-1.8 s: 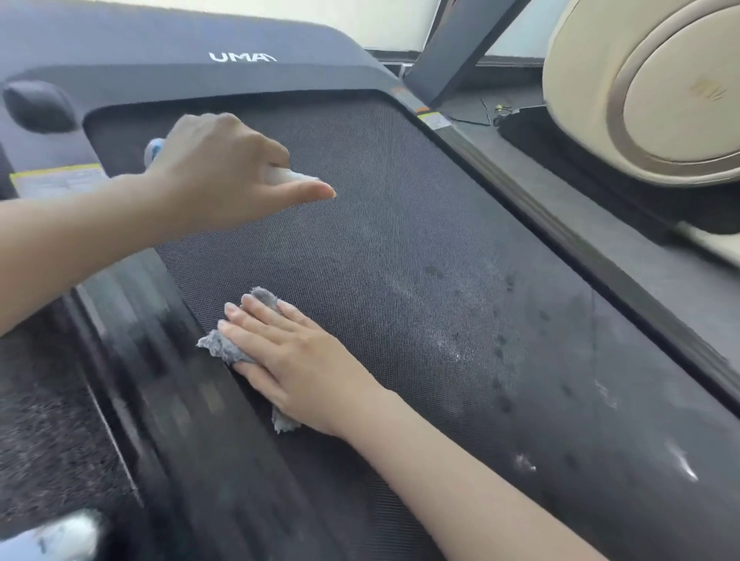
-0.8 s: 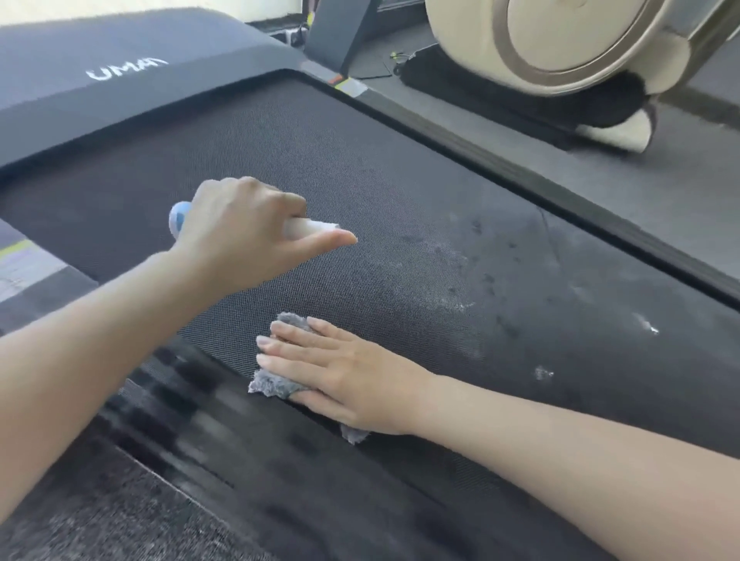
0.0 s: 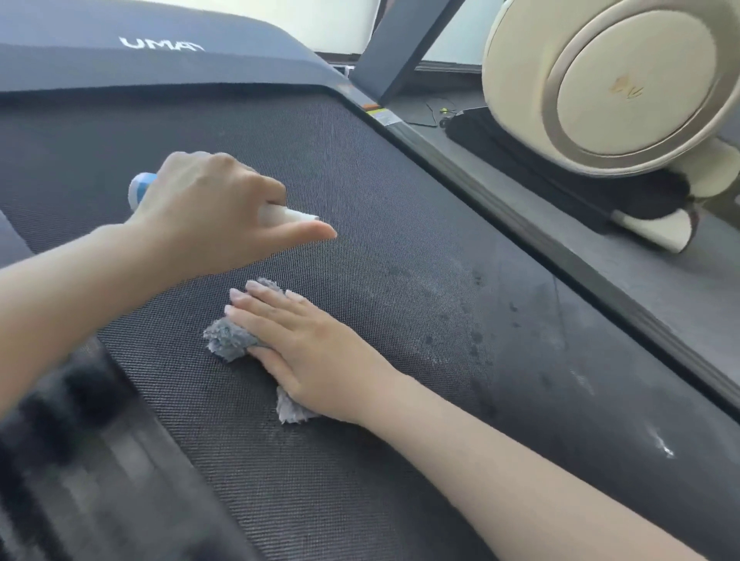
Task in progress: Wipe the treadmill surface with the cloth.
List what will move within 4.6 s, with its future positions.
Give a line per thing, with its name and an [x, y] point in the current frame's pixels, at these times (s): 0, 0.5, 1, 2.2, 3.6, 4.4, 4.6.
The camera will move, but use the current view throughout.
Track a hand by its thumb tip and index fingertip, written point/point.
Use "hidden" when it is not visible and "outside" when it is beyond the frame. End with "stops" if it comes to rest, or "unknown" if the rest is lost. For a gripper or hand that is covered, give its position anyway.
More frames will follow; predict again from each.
gray fluffy cloth: [261, 347] [383, 255] [461, 240] [391, 311] [576, 518] outside outside
small white and blue spray bottle: [221, 206] [245, 202] [288, 204] [284, 225] [317, 371] [354, 413] [389, 387]
left hand: [328, 233]/[254, 232] [341, 230]/[268, 224] [370, 232]/[300, 224] [383, 260]/[305, 246] [439, 439]/[333, 392] [465, 483]/[366, 432] [498, 446]/[397, 400]
right hand: [255, 341]/[233, 300] [377, 243]/[367, 218] [459, 227]/[458, 214] [377, 299]/[372, 262] [563, 495]/[566, 442] outside/[715, 559] outside/[715, 558]

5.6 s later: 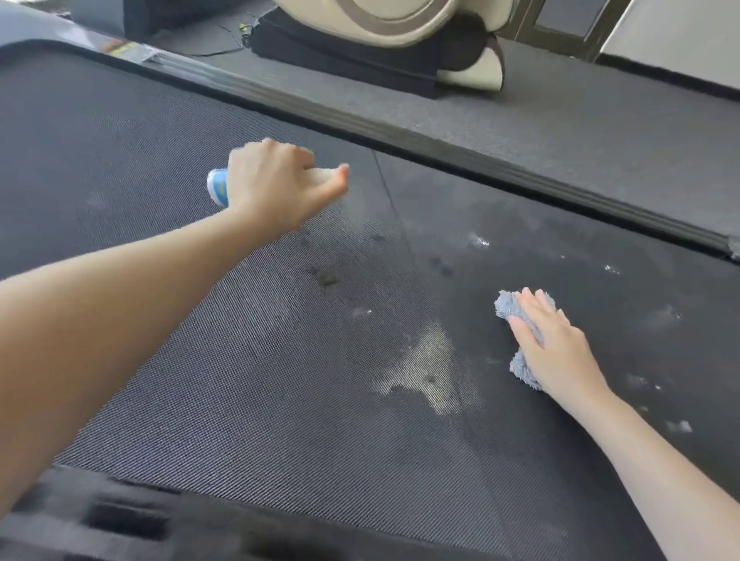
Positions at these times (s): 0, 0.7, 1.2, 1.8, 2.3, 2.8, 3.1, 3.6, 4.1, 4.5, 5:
small white and blue spray bottle: [274, 182] [341, 143] [375, 162] [338, 246] [293, 330] [330, 380] [368, 356] [407, 233] [425, 182] [431, 160] [426, 157]
left hand: [346, 173]/[296, 192] [406, 136]/[359, 146] [439, 162]/[393, 171] [409, 254]/[358, 263] [374, 354]/[311, 350] [420, 419]/[340, 400] [455, 387]/[381, 376] [473, 239]/[420, 247] [487, 185]/[440, 191] [491, 149]/[447, 158] [486, 150]/[442, 160]

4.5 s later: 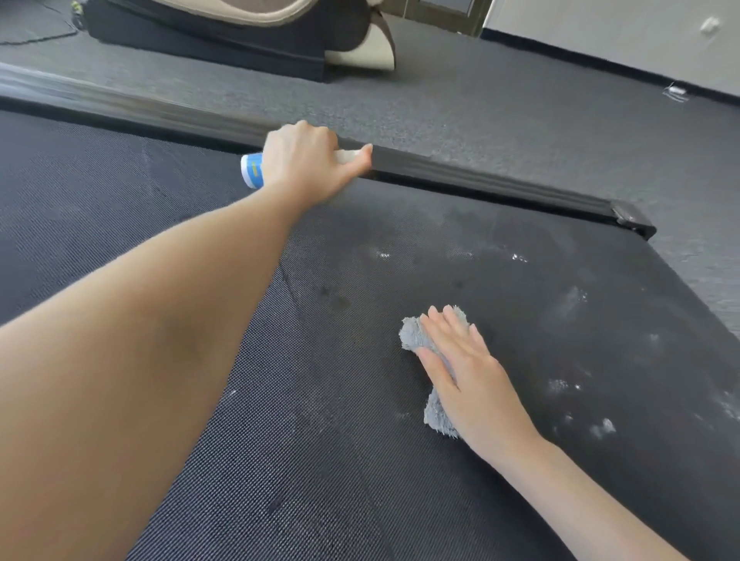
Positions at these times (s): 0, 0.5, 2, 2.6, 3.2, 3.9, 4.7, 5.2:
gray fluffy cloth: [437, 364] [438, 365] [34, 481] outside outside outside [132, 180] [179, 180]
small white and blue spray bottle: [303, 164] [291, 163] hidden hidden hidden outside outside outside
left hand: [369, 145]/[324, 159] [361, 147]/[314, 163] outside unknown
right hand: [421, 345]/[418, 305] [421, 344]/[418, 306] outside outside outside outside [104, 176]/[106, 154] [154, 174]/[162, 154]

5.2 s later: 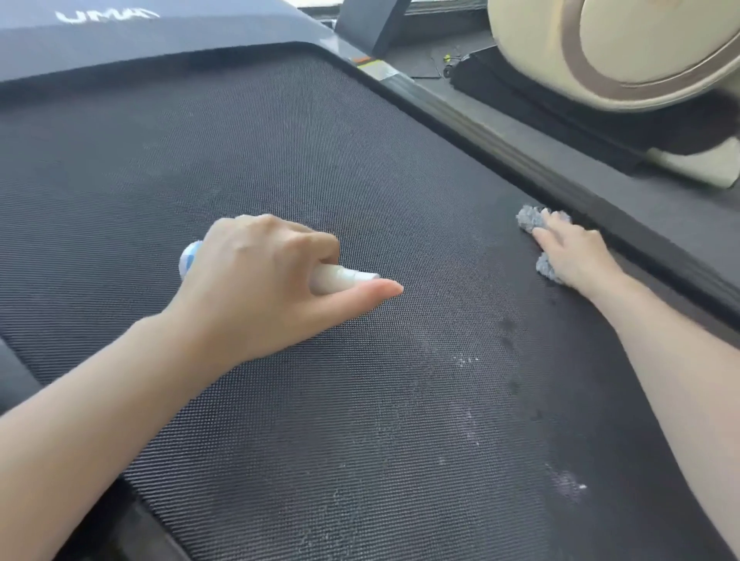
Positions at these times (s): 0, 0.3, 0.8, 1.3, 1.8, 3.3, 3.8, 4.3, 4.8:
gray fluffy cloth: [545, 241] [496, 292] [372, 449] outside outside [506, 366] [577, 296] [620, 285] [631, 294]
small white and blue spray bottle: [276, 272] [270, 290] [270, 295] [263, 418] outside [350, 385] [427, 373] [455, 387] [479, 398]
left hand: [392, 282]/[295, 291] [397, 307]/[293, 312] [412, 320]/[301, 317] [467, 432]/[307, 405] outside/[380, 489] [509, 388]/[373, 364] [566, 385]/[435, 366] [587, 400]/[454, 377] [606, 412]/[479, 396]
right hand: [536, 230]/[541, 213] [482, 281]/[482, 246] [358, 458]/[349, 386] outside/[301, 502] outside [500, 357]/[474, 316] [580, 289]/[564, 259] [626, 277]/[621, 253] [638, 289]/[633, 265]

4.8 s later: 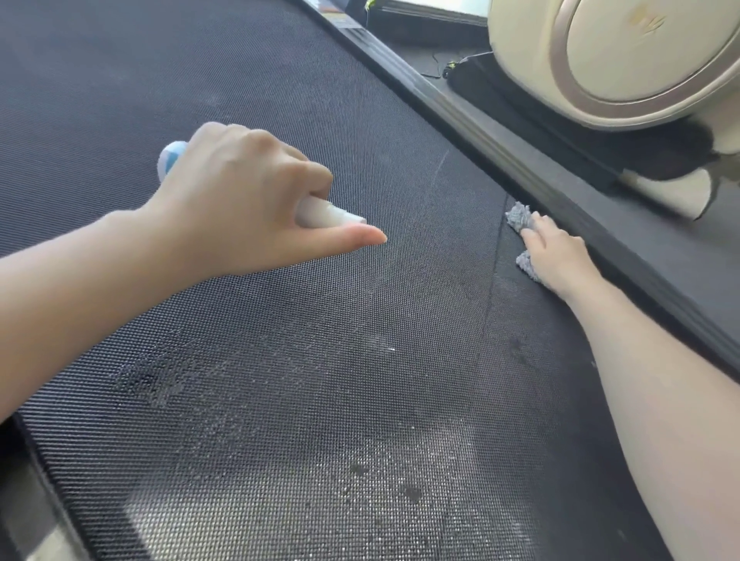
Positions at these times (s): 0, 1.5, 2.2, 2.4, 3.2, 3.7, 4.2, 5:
gray fluffy cloth: [525, 239] [243, 437] [253, 496] [343, 428] [442, 339] [521, 292] [563, 276] [585, 329]
small white and blue spray bottle: [259, 194] [34, 160] [33, 191] [75, 200] [244, 253] [317, 256] [386, 279] [371, 285]
left hand: [378, 229]/[282, 220] [272, 229]/[112, 206] [264, 263]/[116, 237] [290, 266]/[151, 241] [405, 315]/[283, 288] [448, 308]/[333, 281] [499, 324]/[396, 298] [498, 341]/[377, 309]
right hand: [527, 230]/[532, 214] [215, 440]/[216, 350] [247, 498]/[230, 412] [331, 430]/[319, 356] [441, 328]/[432, 280] [523, 281]/[518, 249] [569, 264]/[570, 244] [586, 318]/[584, 293]

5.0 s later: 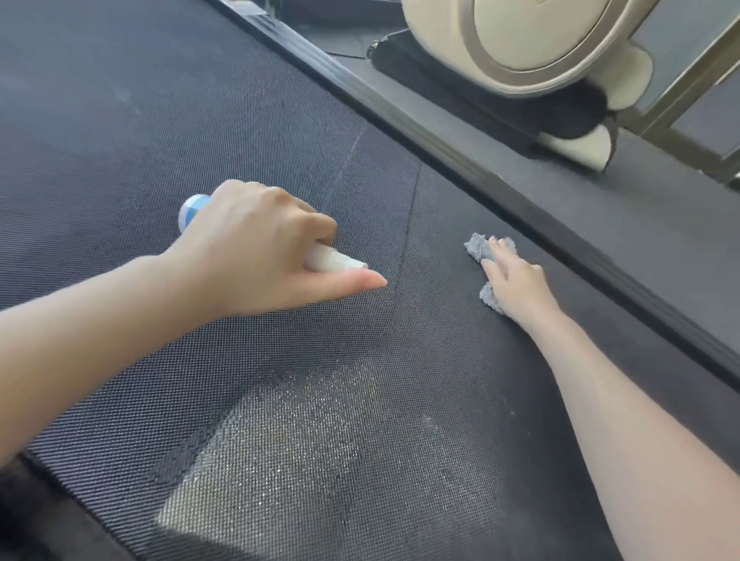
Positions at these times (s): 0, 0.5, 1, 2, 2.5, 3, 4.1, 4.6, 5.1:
gray fluffy cloth: [489, 270] [395, 345] [303, 460] [498, 558] outside outside outside stops
small white and blue spray bottle: [271, 241] [203, 236] [168, 283] [335, 442] [361, 497] [354, 512] [512, 287] [545, 250] [579, 274]
left hand: [377, 271]/[283, 262] [335, 273]/[237, 263] [315, 341]/[199, 308] [511, 534]/[361, 433] outside/[369, 485] outside/[360, 514] [610, 317]/[527, 298] [631, 258]/[558, 254] [674, 290]/[596, 284]
right hand: [487, 259]/[486, 239] [385, 337]/[381, 289] [285, 456]/[293, 384] [483, 546]/[484, 465] outside/[655, 515] outside/[654, 514] outside/[653, 507] stops

